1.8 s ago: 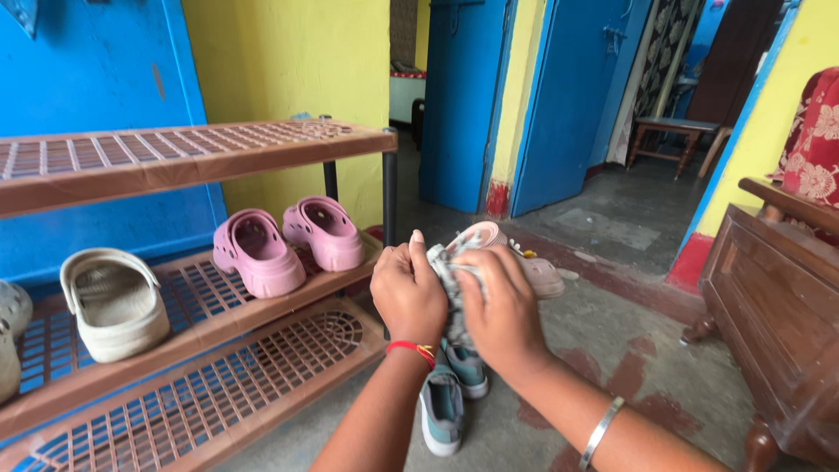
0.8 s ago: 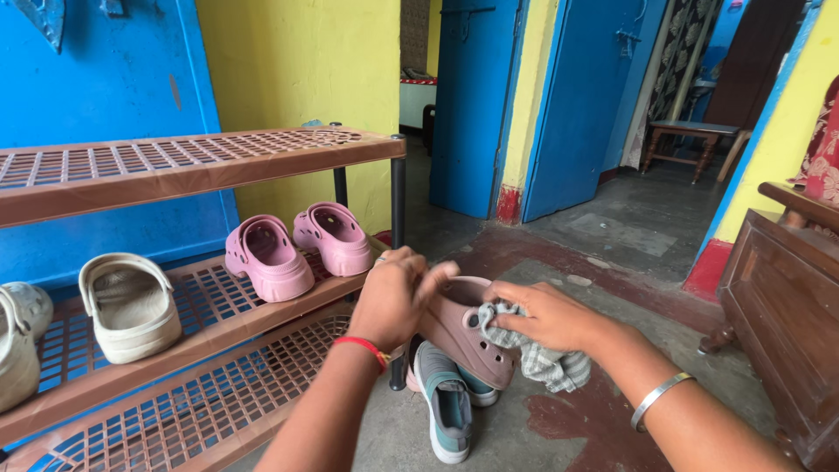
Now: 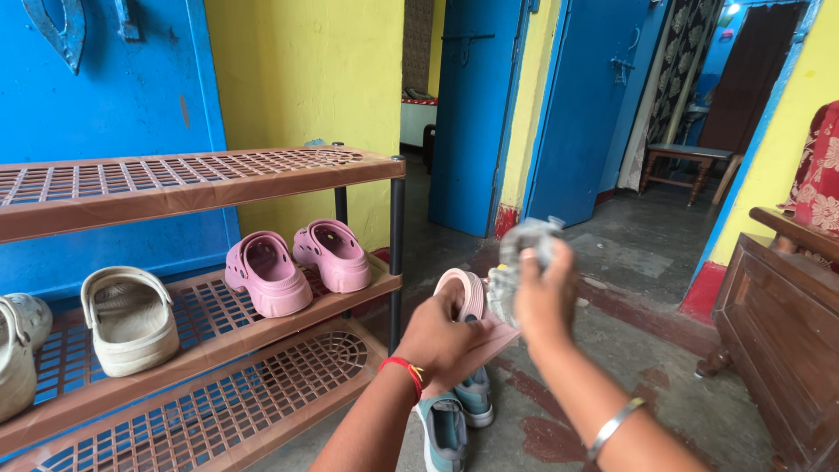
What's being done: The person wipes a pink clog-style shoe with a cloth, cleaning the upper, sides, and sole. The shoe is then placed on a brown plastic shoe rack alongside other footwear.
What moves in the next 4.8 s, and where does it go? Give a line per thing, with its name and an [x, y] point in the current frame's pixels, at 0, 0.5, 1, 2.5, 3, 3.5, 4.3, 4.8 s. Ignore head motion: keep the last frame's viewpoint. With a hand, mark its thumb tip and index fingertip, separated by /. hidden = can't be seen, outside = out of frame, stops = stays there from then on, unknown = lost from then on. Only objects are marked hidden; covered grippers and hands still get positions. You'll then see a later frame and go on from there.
pale pink clog with yellow flower charm: [472, 315] [431, 309] [458, 330] [436, 328] [411, 321] [432, 317] [418, 317] [418, 319]
grey checked cloth: [522, 260] [434, 280] [476, 250] [442, 286] [440, 288] [502, 277] [468, 296] [499, 287]
left hand: [484, 324]/[464, 313] [406, 272]/[428, 269] [451, 282]/[454, 288] [423, 271]/[444, 276] [403, 268]/[431, 266] [433, 280]/[444, 293] [419, 275]/[430, 283] [445, 275]/[444, 291]
right hand: [538, 248]/[554, 241] [433, 309]/[437, 263] [479, 254]/[490, 233] [445, 287]/[442, 259] [439, 301]/[441, 273] [506, 266]/[502, 247] [477, 292]/[476, 261] [500, 273]/[499, 248]

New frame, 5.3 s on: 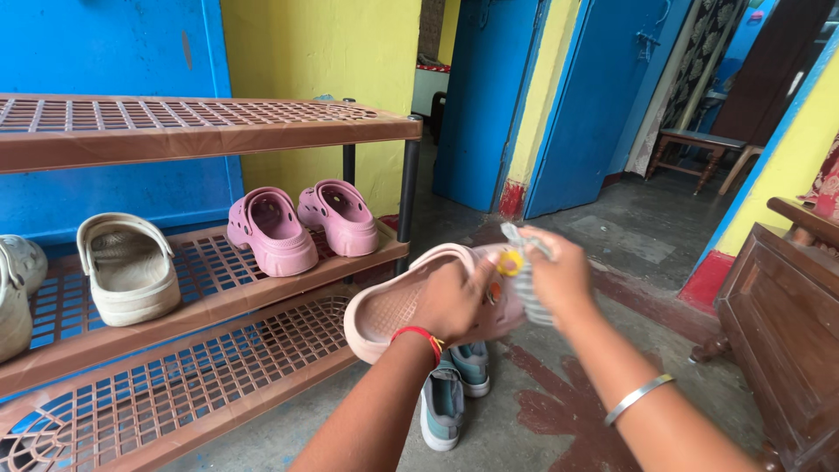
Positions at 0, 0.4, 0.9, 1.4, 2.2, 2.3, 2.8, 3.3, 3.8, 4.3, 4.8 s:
pale pink clog with yellow flower charm: [430, 299] [412, 310] [434, 280] [427, 296] [405, 304] [438, 319] [455, 303] [474, 305] [458, 319] [439, 300] [444, 293]
grey checked cloth: [528, 278] [480, 311] [442, 306] [447, 299] [450, 302] [496, 315] [456, 313] [467, 345] [479, 339] [484, 317] [480, 294]
left hand: [488, 257]/[478, 286] [459, 250]/[472, 293] [412, 236]/[457, 253] [409, 235]/[463, 250] [431, 227]/[476, 260] [506, 271]/[502, 306] [436, 222]/[481, 259] [438, 223]/[481, 253] [459, 236]/[481, 283] [449, 238]/[472, 266] [444, 232]/[473, 250]
right hand: [527, 249]/[517, 229] [487, 270]/[461, 250] [453, 286]/[434, 250] [451, 274]/[456, 243] [464, 275]/[460, 256] [491, 267]/[487, 252] [464, 267]/[458, 246] [465, 265]/[460, 255] [477, 269]/[467, 247] [484, 276]/[474, 254] [474, 247]/[473, 230]

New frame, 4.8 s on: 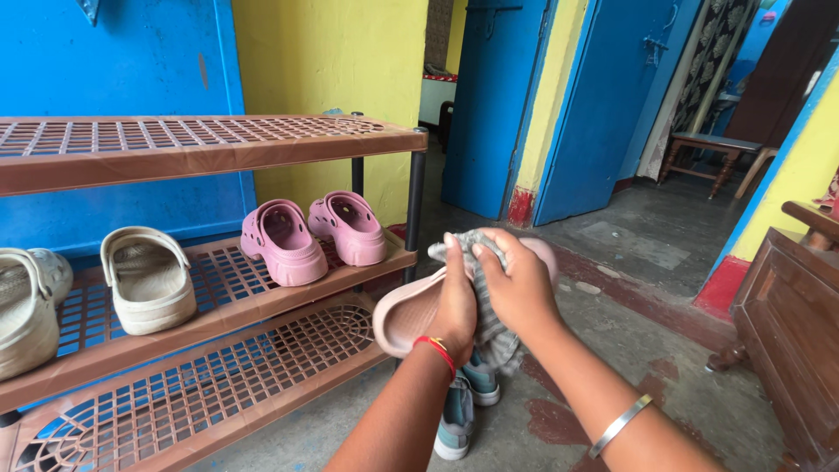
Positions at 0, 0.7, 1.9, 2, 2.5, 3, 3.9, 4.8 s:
pale pink clog with yellow flower charm: [452, 299] [486, 302] [476, 305] [489, 306] [500, 266] [487, 322] [505, 255] [494, 289]
grey checked cloth: [488, 299] [501, 249] [502, 264] [521, 243] [539, 289] [498, 264] [536, 315] [539, 322]
left hand: [451, 239]/[480, 256] [498, 258]/[487, 256] [481, 280]/[490, 323] [492, 282]/[507, 320] [491, 274]/[504, 293] [494, 296]/[502, 335] [480, 267]/[512, 284] [478, 270]/[513, 312]
right hand: [481, 253]/[480, 237] [524, 272]/[509, 246] [514, 312]/[496, 248] [527, 297]/[514, 245] [525, 277]/[516, 277] [532, 297]/[497, 274] [527, 277]/[512, 291] [518, 295]/[542, 262]

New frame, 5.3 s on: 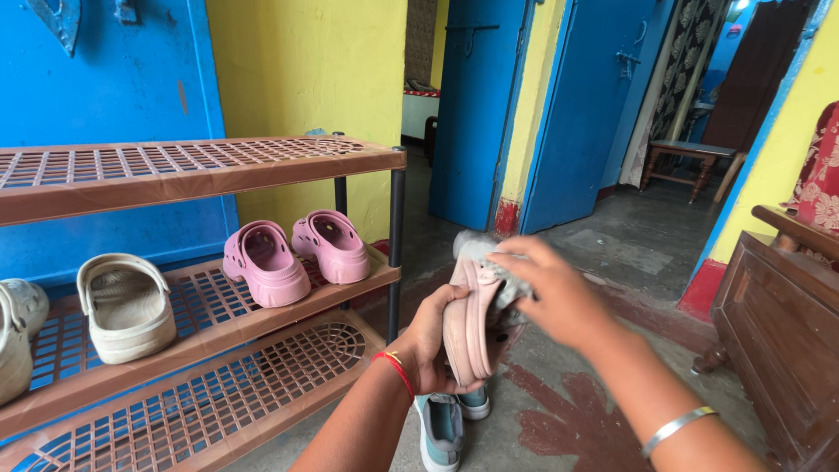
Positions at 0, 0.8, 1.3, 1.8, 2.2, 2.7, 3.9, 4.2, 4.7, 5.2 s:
pale pink clog with yellow flower charm: [469, 315] [491, 291] [499, 286] [473, 263] [470, 267] [464, 266] [434, 288] [454, 299] [422, 272] [415, 262]
grey checked cloth: [496, 273] [528, 266] [533, 334] [499, 368] [531, 336] [503, 274] [461, 340] [496, 311] [445, 353] [437, 300]
left hand: [464, 284]/[504, 330] [491, 299]/[461, 302] [478, 300]/[495, 306] [447, 281]/[478, 292] [446, 281]/[481, 289] [458, 287]/[474, 290] [411, 277]/[455, 292] [430, 280]/[470, 316] [397, 275]/[431, 288] [388, 273]/[431, 279]
right hand: [514, 301]/[491, 253] [518, 281]/[521, 262] [521, 303]/[512, 304] [487, 334]/[483, 337] [515, 311]/[522, 296] [524, 237]/[502, 245] [456, 361]/[460, 309] [508, 335]/[474, 319] [451, 354]/[434, 326] [436, 310]/[429, 278]

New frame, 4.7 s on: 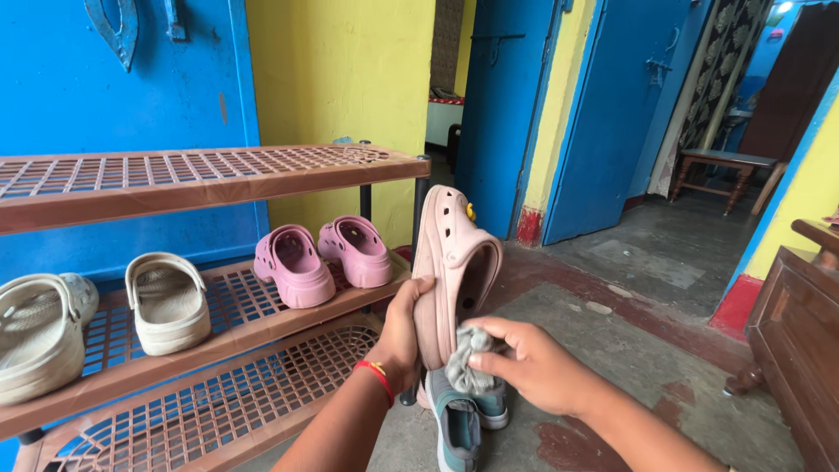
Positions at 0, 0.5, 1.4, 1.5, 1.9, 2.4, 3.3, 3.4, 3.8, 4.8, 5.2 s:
pale pink clog with yellow flower charm: [451, 278] [444, 268] [479, 285] [458, 287] [437, 289] [453, 279] [399, 294] [404, 289] [443, 318] [426, 310] [459, 321]
grey checked cloth: [472, 359] [465, 307] [490, 262] [493, 257] [505, 236] [500, 307] [431, 304] [448, 307] [457, 298] [444, 288] [530, 275]
left hand: [427, 281]/[460, 295] [418, 278]/[460, 286] [463, 306]/[489, 321] [445, 298]/[475, 316] [425, 284]/[451, 307] [431, 279]/[471, 293] [385, 265]/[414, 260] [389, 269]/[416, 268] [435, 274]/[467, 272] [403, 269]/[433, 282] [453, 278]/[456, 300]
right hand: [478, 361]/[461, 332] [465, 316]/[458, 285] [504, 279]/[494, 274] [479, 288]/[468, 274] [506, 265]/[492, 228] [486, 282]/[481, 286] [420, 326]/[439, 299] [439, 292]/[454, 273] [465, 277]/[465, 271] [442, 299]/[450, 278] [531, 253]/[538, 249]

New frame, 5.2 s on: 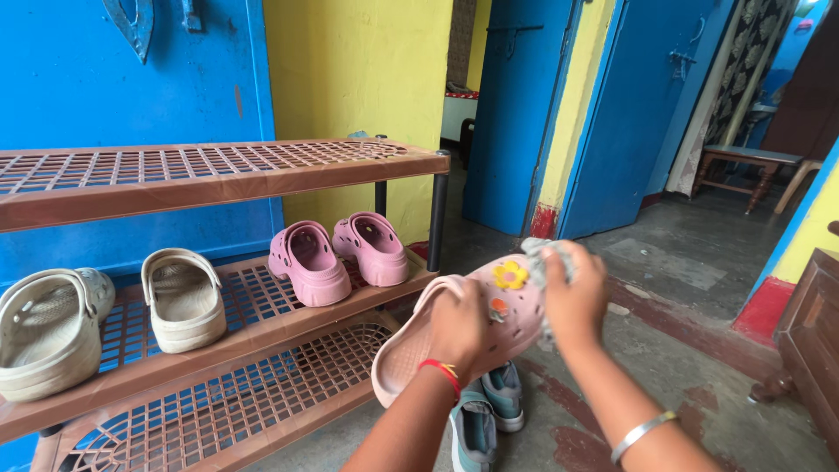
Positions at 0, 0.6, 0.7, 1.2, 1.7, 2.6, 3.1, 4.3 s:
pale pink clog with yellow flower charm: [472, 321] [449, 318] [443, 305] [436, 315] [394, 306] [467, 312] [463, 359] [465, 375]
grey checked cloth: [545, 275] [551, 310] [549, 301] [511, 299] [451, 313] [493, 280] [497, 336] [496, 323]
left hand: [465, 278]/[468, 300] [473, 282]/[468, 295] [480, 283]/[468, 295] [405, 262]/[404, 292] [396, 263]/[400, 294] [491, 296]/[477, 319] [451, 276]/[448, 311] [462, 274]/[461, 295]
right hand: [547, 252]/[554, 248] [551, 250]/[539, 251] [557, 248]/[541, 252] [489, 285]/[496, 277] [455, 334]/[449, 301] [507, 281]/[496, 266] [475, 316]/[469, 288] [493, 312]/[485, 298]

